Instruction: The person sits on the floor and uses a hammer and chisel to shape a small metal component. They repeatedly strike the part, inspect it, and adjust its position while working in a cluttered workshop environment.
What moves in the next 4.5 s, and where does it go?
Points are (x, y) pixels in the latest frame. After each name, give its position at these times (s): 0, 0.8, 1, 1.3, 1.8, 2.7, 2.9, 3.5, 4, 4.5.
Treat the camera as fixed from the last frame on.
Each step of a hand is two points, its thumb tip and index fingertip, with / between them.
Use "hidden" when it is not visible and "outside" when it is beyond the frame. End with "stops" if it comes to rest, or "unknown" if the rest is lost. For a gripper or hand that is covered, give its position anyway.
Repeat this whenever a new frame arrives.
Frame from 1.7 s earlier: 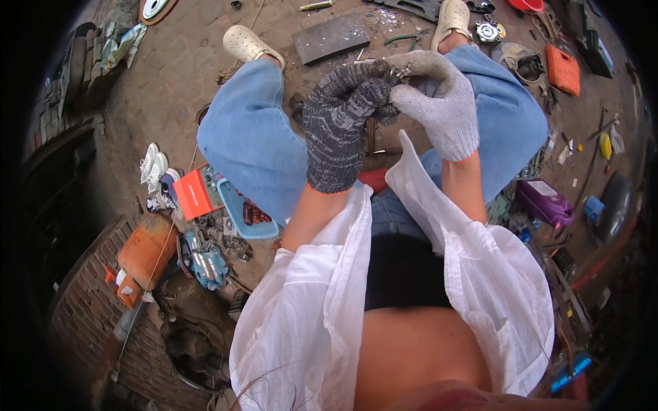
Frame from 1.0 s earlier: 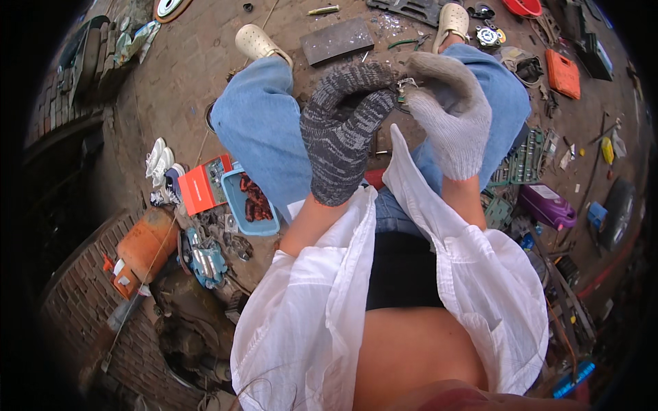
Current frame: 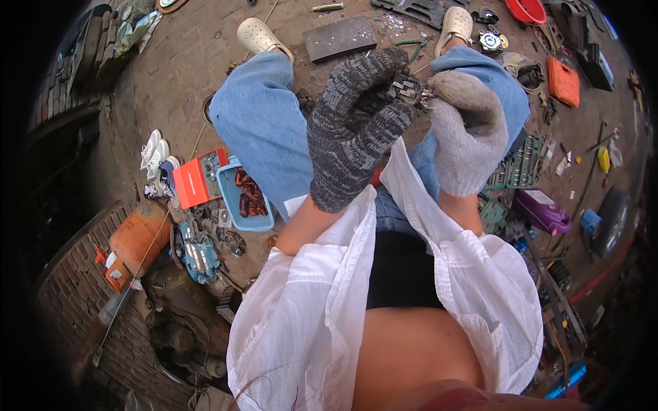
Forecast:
small metal component: (409, 90) (406, 87) (402, 83) (404, 84) (405, 99) (402, 109) (406, 114) (407, 113) (399, 111) (391, 128)
left hand: (407, 114)/(388, 64) (399, 107)/(392, 70) (395, 105)/(386, 67) (400, 108)/(389, 67) (389, 101)/(391, 81) (382, 119)/(388, 101) (391, 129)/(392, 98) (398, 136)/(395, 97) (378, 122)/(383, 98) (373, 130)/(375, 109)
right hand: (430, 105)/(446, 86) (417, 90)/(424, 76) (419, 88)/(423, 73) (414, 83)/(415, 76) (414, 98)/(412, 101) (413, 105)/(408, 120) (419, 105)/(410, 120) (420, 111)/(416, 115) (407, 108)/(409, 109) (405, 138)/(395, 135)

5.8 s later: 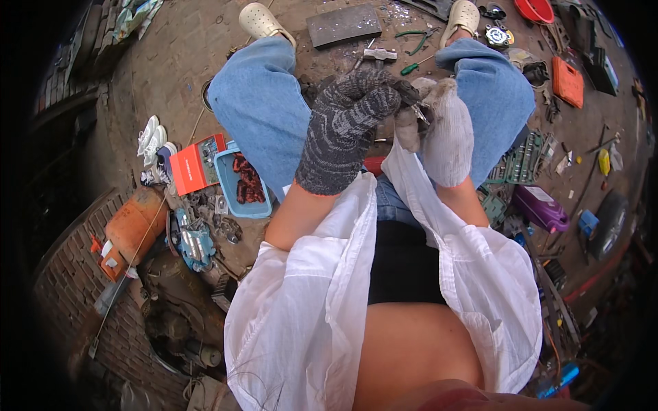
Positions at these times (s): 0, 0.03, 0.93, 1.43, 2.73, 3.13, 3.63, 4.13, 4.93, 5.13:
small metal component: (418, 111) (419, 111) (402, 100) (400, 85) (339, 31) (337, 30) (343, 30) (343, 30) hidden hidden
left hand: (391, 99)/(402, 90) (390, 98)/(402, 90) (381, 108)/(371, 87) (393, 107)/(389, 71) (345, 35)/(337, 31) (344, 41)/(335, 28) (357, 86)/(351, 83) (350, 84)/(343, 79) (386, 51)/(381, 53) (408, 29)/(405, 34)
right hand: (420, 101)/(403, 95) (419, 101)/(402, 97) (430, 76)/(399, 107) (412, 82)/(406, 80) (447, 50)/(429, 59) (408, 61)/(403, 71) (375, 83)/(383, 89) (371, 81)/(381, 87) (396, 56)/(389, 54) (419, 29)/(414, 30)

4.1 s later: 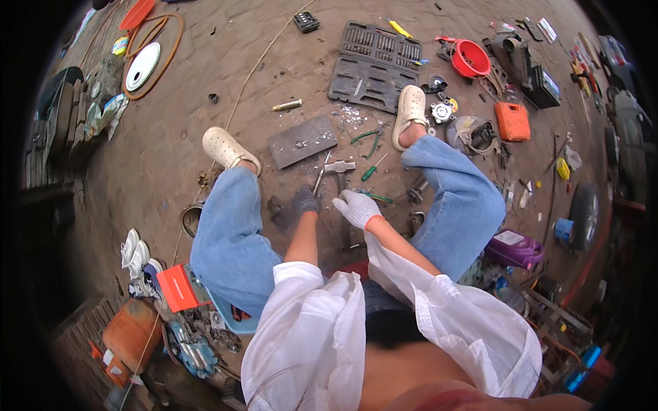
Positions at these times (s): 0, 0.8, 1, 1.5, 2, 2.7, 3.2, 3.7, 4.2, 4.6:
left hand: (315, 194)/(308, 190) (344, 166)/(340, 166) (363, 148)/(361, 150) (396, 150)/(391, 150) (347, 159)/(338, 155) (272, 180)/(277, 181) (289, 187)/(291, 201) (294, 195)/(295, 208) (297, 201)/(298, 215) (297, 206)/(299, 219)
right hand: (336, 200)/(345, 201) (354, 168)/(348, 165) (372, 141)/(367, 140) (380, 166)/(390, 155) (413, 201)/(415, 186) (475, 214)/(471, 210) (369, 208)/(383, 192) (381, 228)/(384, 224) (448, 225)/(450, 224) (447, 216)/(447, 216)

